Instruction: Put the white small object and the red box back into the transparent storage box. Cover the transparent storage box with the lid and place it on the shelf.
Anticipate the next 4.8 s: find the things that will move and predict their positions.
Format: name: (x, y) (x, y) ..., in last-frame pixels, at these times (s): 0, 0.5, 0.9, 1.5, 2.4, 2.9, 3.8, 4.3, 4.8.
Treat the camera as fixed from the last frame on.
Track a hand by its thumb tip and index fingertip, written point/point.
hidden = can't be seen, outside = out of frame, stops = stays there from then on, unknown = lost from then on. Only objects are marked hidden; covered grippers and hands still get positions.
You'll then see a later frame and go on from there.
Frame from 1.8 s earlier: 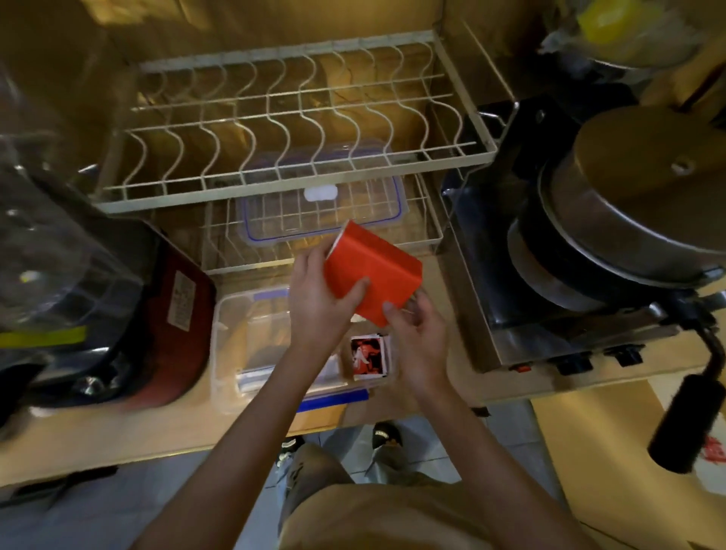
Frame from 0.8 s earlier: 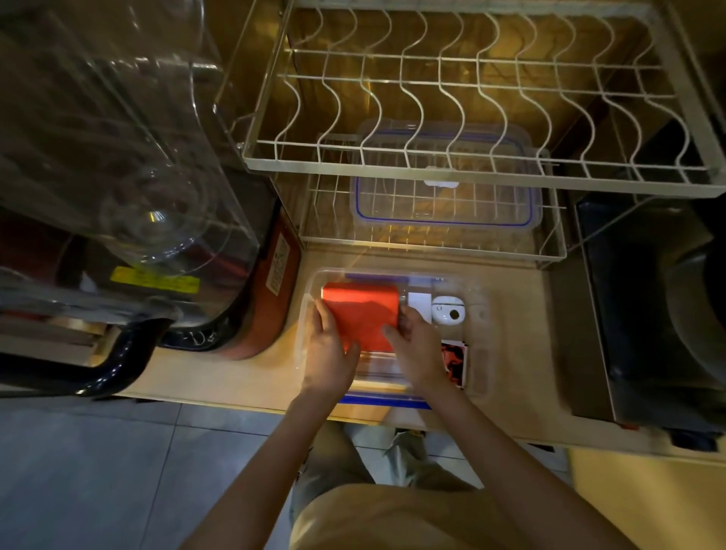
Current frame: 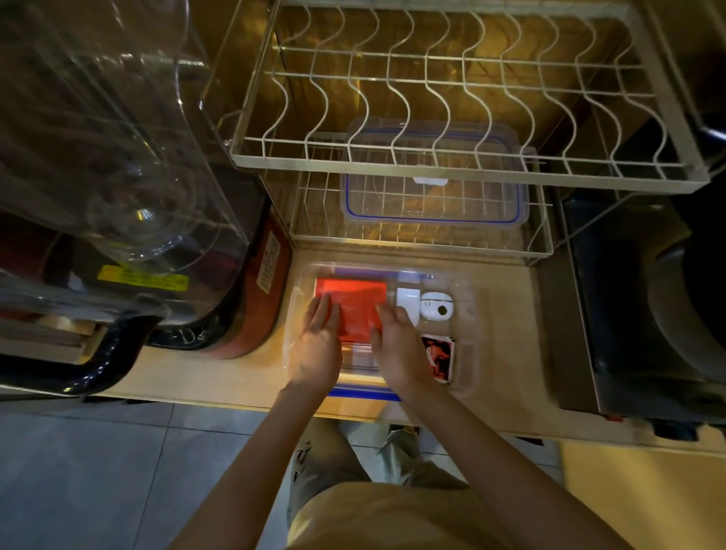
transparent lid with blue rim: (433, 178) (433, 178) (432, 175) (398, 260) (396, 333) (387, 325) stops
left hand: (331, 328)/(332, 289) (360, 335)/(337, 293) (364, 334)/(343, 297) (330, 330)/(356, 337) (310, 344)/(315, 307) (301, 303)/(300, 292) (308, 307)/(300, 300) (310, 306)/(297, 298) (309, 304)/(293, 295)
right hand: (374, 321)/(376, 294) (441, 251)/(433, 250) (474, 220)/(461, 217) (445, 330)/(439, 324) (526, 299)/(486, 297) (482, 309)/(474, 291) (466, 310)/(472, 290) (420, 281)/(431, 250) (377, 273)/(399, 277)

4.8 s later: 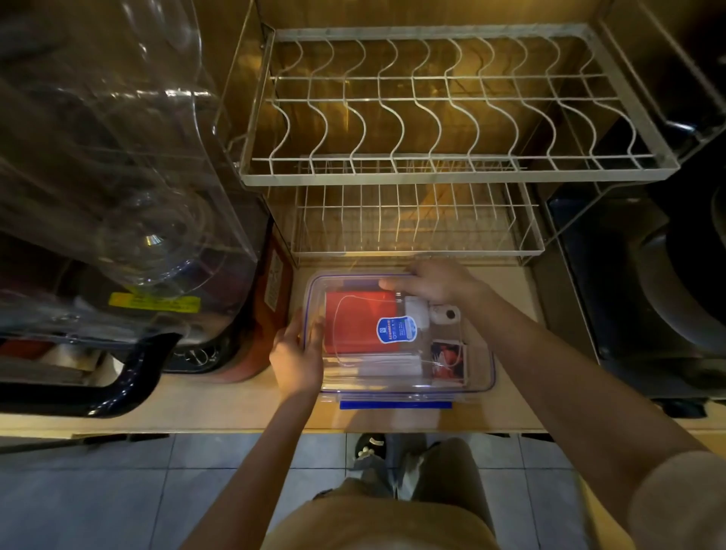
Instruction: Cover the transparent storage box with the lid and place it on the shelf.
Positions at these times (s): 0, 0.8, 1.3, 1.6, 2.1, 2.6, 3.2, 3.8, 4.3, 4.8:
red box: (361, 322) (361, 322) (361, 322) (361, 322) (361, 322) (361, 322) (361, 322) (398, 214) (380, 60) (365, 57)
transparent lid with blue rim: (397, 333) (396, 334) (397, 336) (396, 333) (399, 336) (398, 336) (400, 341) (493, 232) (479, 32) (441, 18)
transparent storage box with blue latches: (396, 340) (395, 341) (396, 342) (395, 341) (398, 342) (397, 343) (398, 346) (475, 263) (461, 103) (431, 84)
left hand: (318, 316)/(300, 310) (317, 317)/(299, 310) (318, 317)/(306, 316) (317, 316)/(301, 309) (319, 317)/(303, 310) (319, 317)/(302, 310) (323, 327)/(310, 312) (309, 199)/(300, 157) (287, 10)/(297, 38) (327, 27)/(294, 8)
right hand: (381, 281)/(401, 285) (381, 281)/(400, 271) (391, 410)/(398, 353) (409, 428)/(402, 356) (405, 411)/(409, 380) (411, 403)/(414, 377) (471, 349)/(505, 319) (678, 224)/(638, 229) (697, 1)/outside outside/(571, 3)

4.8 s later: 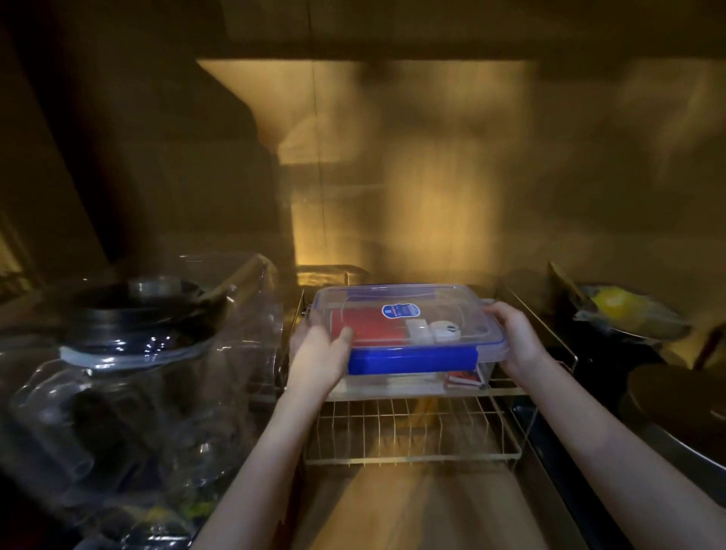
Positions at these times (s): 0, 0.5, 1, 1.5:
red box: (365, 327) (360, 324) (351, 302) (354, 298)
transparent lid with blue rim: (403, 316) (394, 314) (380, 289) (379, 286)
transparent storage box with blue latches: (403, 342) (394, 335) (381, 309) (379, 306)
left hand: (348, 325)/(331, 312) (416, 361)/(382, 302) (396, 329)/(371, 286) (392, 329)/(369, 284)
right hand: (485, 307)/(466, 307) (461, 309)/(467, 296) (440, 283)/(448, 274) (435, 280)/(440, 270)

